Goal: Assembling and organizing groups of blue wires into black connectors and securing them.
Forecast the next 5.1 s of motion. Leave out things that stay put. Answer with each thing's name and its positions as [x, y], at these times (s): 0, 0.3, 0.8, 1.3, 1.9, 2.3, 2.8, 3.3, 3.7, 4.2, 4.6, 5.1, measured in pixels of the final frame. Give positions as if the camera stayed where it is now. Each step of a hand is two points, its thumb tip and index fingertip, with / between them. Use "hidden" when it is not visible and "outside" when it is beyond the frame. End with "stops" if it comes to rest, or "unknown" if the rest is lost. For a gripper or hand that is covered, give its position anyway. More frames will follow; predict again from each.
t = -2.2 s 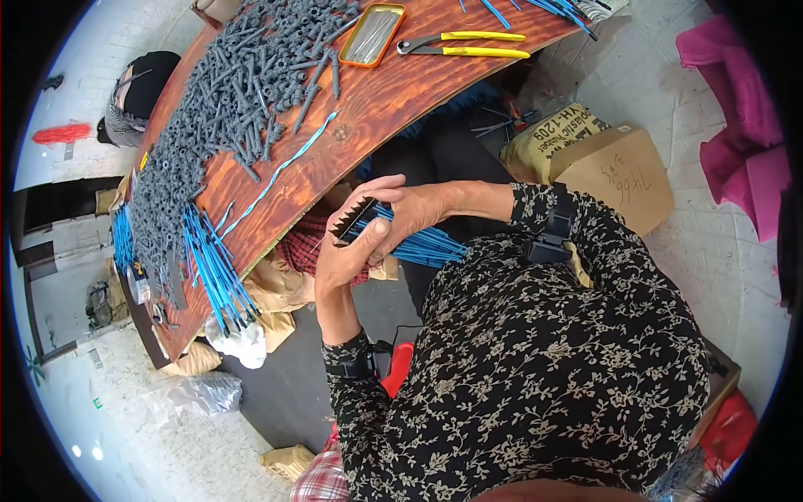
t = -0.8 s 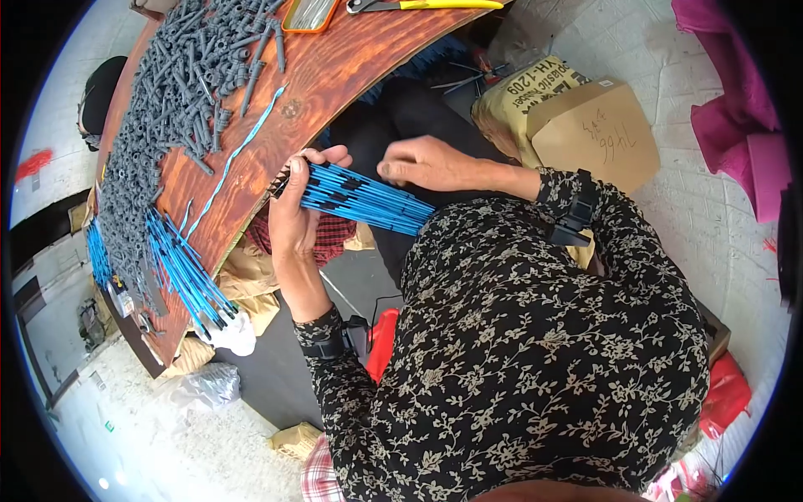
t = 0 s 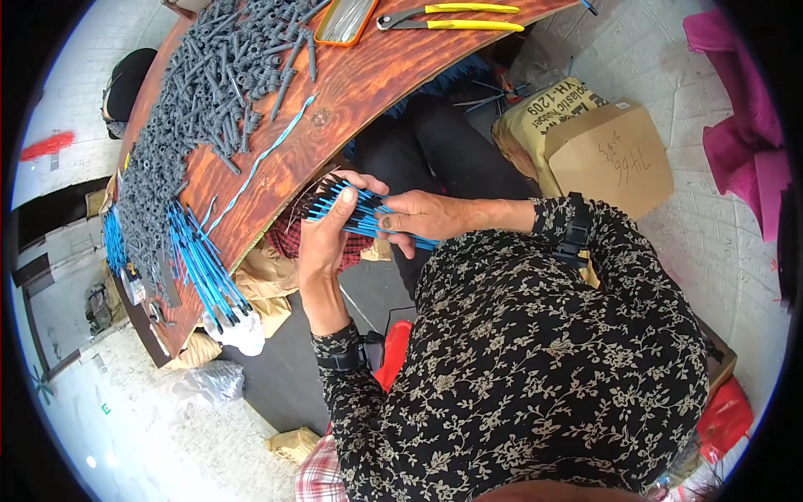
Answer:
bundle of blue ribs with black tips: [370, 218] [372, 213] [381, 219] [384, 227] [379, 225] [378, 212] [381, 204] stops
gray plastic notched tube: hidden hidden hidden hidden hidden hidden hidden [282, 190] [298, 187] [325, 199] [319, 196] [304, 193]
left hand: [351, 189]/[360, 182] [362, 187]/[365, 178] [360, 190]/[356, 162] [361, 197]/[358, 158] [338, 184]/[359, 164] [337, 188]/[355, 161] [254, 117]/[246, 106] [269, 197]/[264, 172] [288, 201]/[283, 174] [333, 209]/[319, 175] [323, 208]/[310, 171] [302, 206]/[290, 169]
right hand: [378, 225]/[387, 239] [382, 230]/[397, 232] [372, 216]/[360, 178] [352, 245]/[348, 244] [343, 243]/[338, 235] [345, 213]/[343, 212] [343, 202]/[349, 207] [349, 209]/[353, 214] stops

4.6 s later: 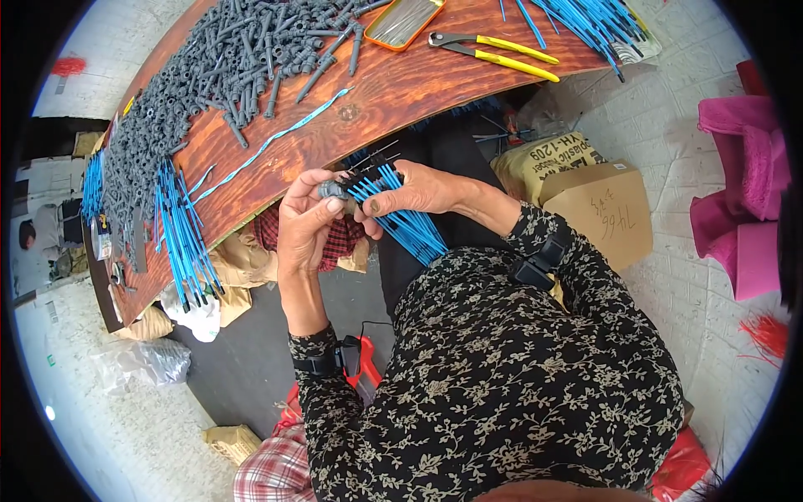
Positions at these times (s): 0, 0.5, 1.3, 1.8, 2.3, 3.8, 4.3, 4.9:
bundle of blue ribs with black tips: [400, 218] [398, 218] [397, 219] [396, 221] [394, 225] stops
gray plastic notched tube: [331, 191] [319, 183] [325, 179] [324, 186] [321, 191] [316, 200] [316, 199] [319, 190]
left hand: [334, 203]/[327, 163] [314, 196]/[310, 155] [321, 193]/[321, 155] [337, 211]/[322, 160] [340, 211]/[317, 166] [335, 214]/[318, 172] [331, 216]/[311, 172] [331, 208]/[316, 170]
right hand: [369, 209]/[361, 214] [368, 208]/[358, 213] [367, 206]/[355, 211] [367, 211]/[353, 218] [366, 216]/[353, 221] [356, 240]/[350, 235] [351, 233]/[346, 228] [352, 239]/[365, 224]

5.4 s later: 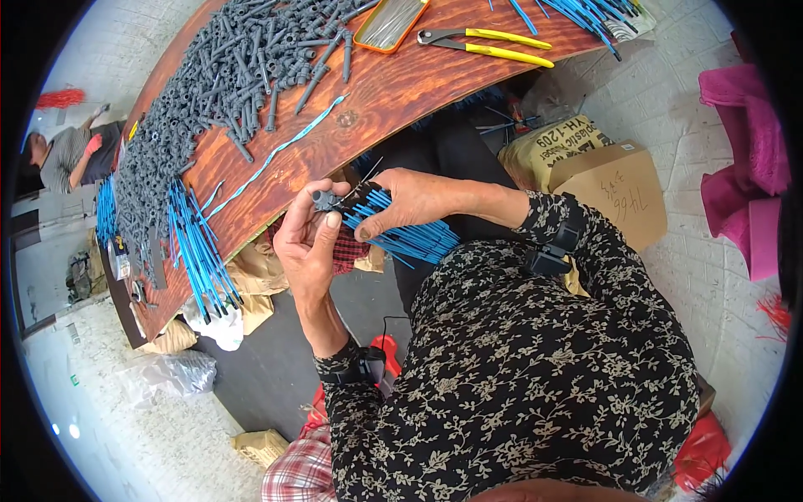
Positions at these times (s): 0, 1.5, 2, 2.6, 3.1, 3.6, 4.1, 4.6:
gray plastic notched tube: [325, 201] [324, 217] [332, 222] [334, 221] [325, 212] stops
left hand: [335, 213]/[321, 180] [341, 231]/[322, 195] [350, 238]/[337, 200] [353, 245]/[342, 196] [344, 232]/[328, 188] [339, 230]/[327, 190] [345, 235]/[334, 194] [344, 233]/[335, 193]
right hand: [361, 241]/[374, 228] [364, 254]/[372, 234] [373, 260]/[375, 236] [379, 261]/[380, 241] [375, 255]/[367, 231] [380, 263]/[367, 212] [380, 258]/[377, 212] [371, 239]/[381, 207]

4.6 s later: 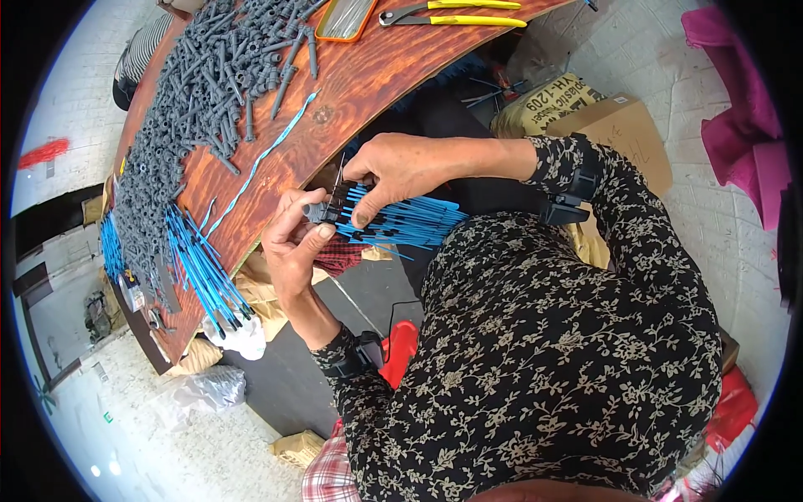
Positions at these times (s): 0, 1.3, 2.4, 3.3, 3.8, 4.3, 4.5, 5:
gray plastic notched tube: [316, 212] [325, 202] [340, 202] [347, 201] [346, 191] [340, 183] [332, 177] [332, 173]
left hand: [335, 230]/[321, 191] [345, 223]/[322, 176] [361, 224]/[342, 175] [361, 222]/[341, 173] [357, 214]/[339, 174] [350, 202]/[333, 165] [342, 195]/[326, 161] [339, 190]/[326, 156]
right hand: [363, 231]/[370, 197] [372, 219]/[377, 198] [379, 216]/[376, 199] [383, 220]/[387, 203] [383, 214]/[385, 197] [373, 212]/[380, 192] [366, 206]/[372, 181] [361, 204]/[368, 184]

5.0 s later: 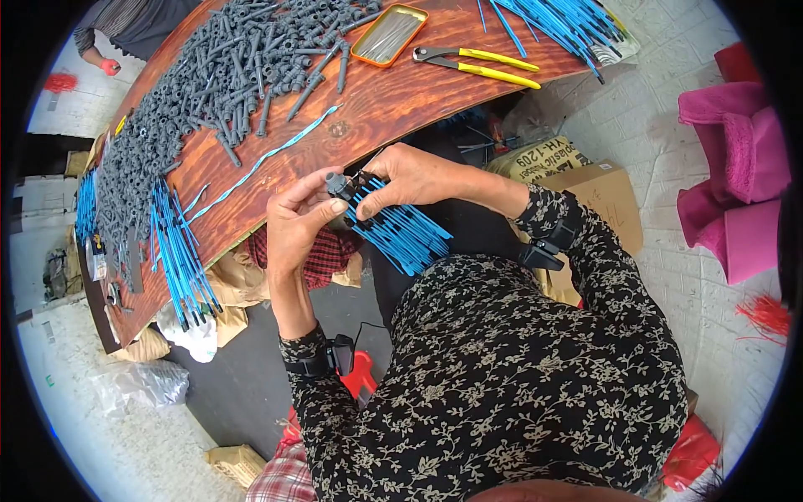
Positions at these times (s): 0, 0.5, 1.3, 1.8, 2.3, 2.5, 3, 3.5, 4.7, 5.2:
bundle of blue ribs with black tips: [395, 226] [398, 234] [399, 232] [404, 231] [383, 225] [377, 229] [365, 240] [352, 237] [364, 224] [375, 220]
gray plastic notched tube: [338, 186] [343, 200] [333, 189] [335, 191] [304, 170] [298, 178] [281, 193] [273, 197] [295, 181] [303, 178]
left hand: [341, 203]/[335, 169] [350, 225]/[342, 184] [339, 213]/[329, 169] [341, 215]/[307, 162] [312, 197]/[290, 156] [311, 202]/[293, 161] [297, 211]/[283, 179] [294, 211]/[276, 181] [309, 203]/[301, 163] [319, 201]/[311, 160]
right hand: [362, 221]/[369, 204] [370, 236]/[371, 218] [364, 227]/[340, 195] [369, 229]/[344, 189] [335, 209]/[316, 163] [329, 217]/[312, 171] [311, 234]/[299, 186] [312, 230]/[329, 201] [334, 220]/[349, 189] [343, 219]/[350, 178]

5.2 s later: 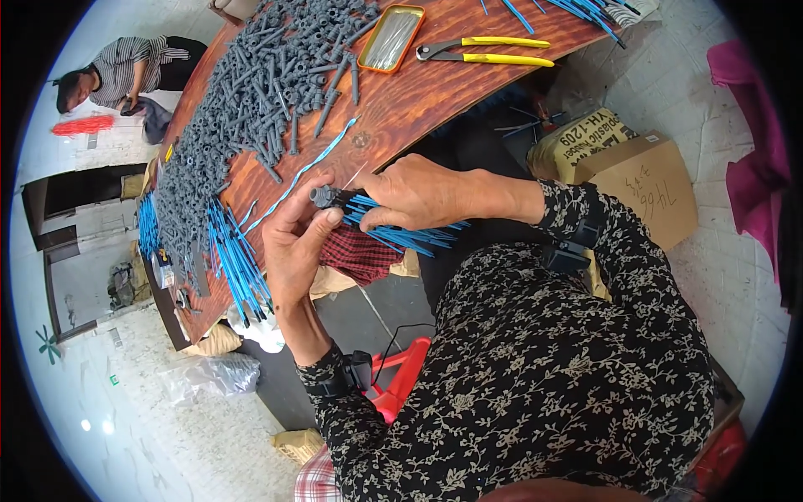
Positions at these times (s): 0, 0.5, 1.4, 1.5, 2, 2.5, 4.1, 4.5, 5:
bundle of blue ribs with black tips: [395, 226] [400, 227] [403, 229] [403, 228] [404, 229] [399, 245] [378, 235] [372, 242] [376, 244]
gray plastic notched tube: [324, 197] [327, 202] [329, 219] [328, 213] [329, 204] [318, 228] [309, 206] [304, 219] [307, 221]
left hand: [340, 215]/[329, 179] [351, 218]/[336, 182] [353, 232]/[339, 195] [352, 231]/[337, 195] [350, 221]/[333, 181] [341, 232]/[311, 203] [325, 217]/[307, 185] [331, 226]/[307, 196] [332, 223]/[304, 197]
right hand: [367, 228]/[370, 189] [366, 230]/[369, 191] [370, 239]/[374, 211] [373, 236]/[373, 209] [366, 234]/[371, 203] [358, 253]/[362, 219] [351, 227]/[362, 207] [348, 233]/[347, 204] [353, 234]/[349, 206]

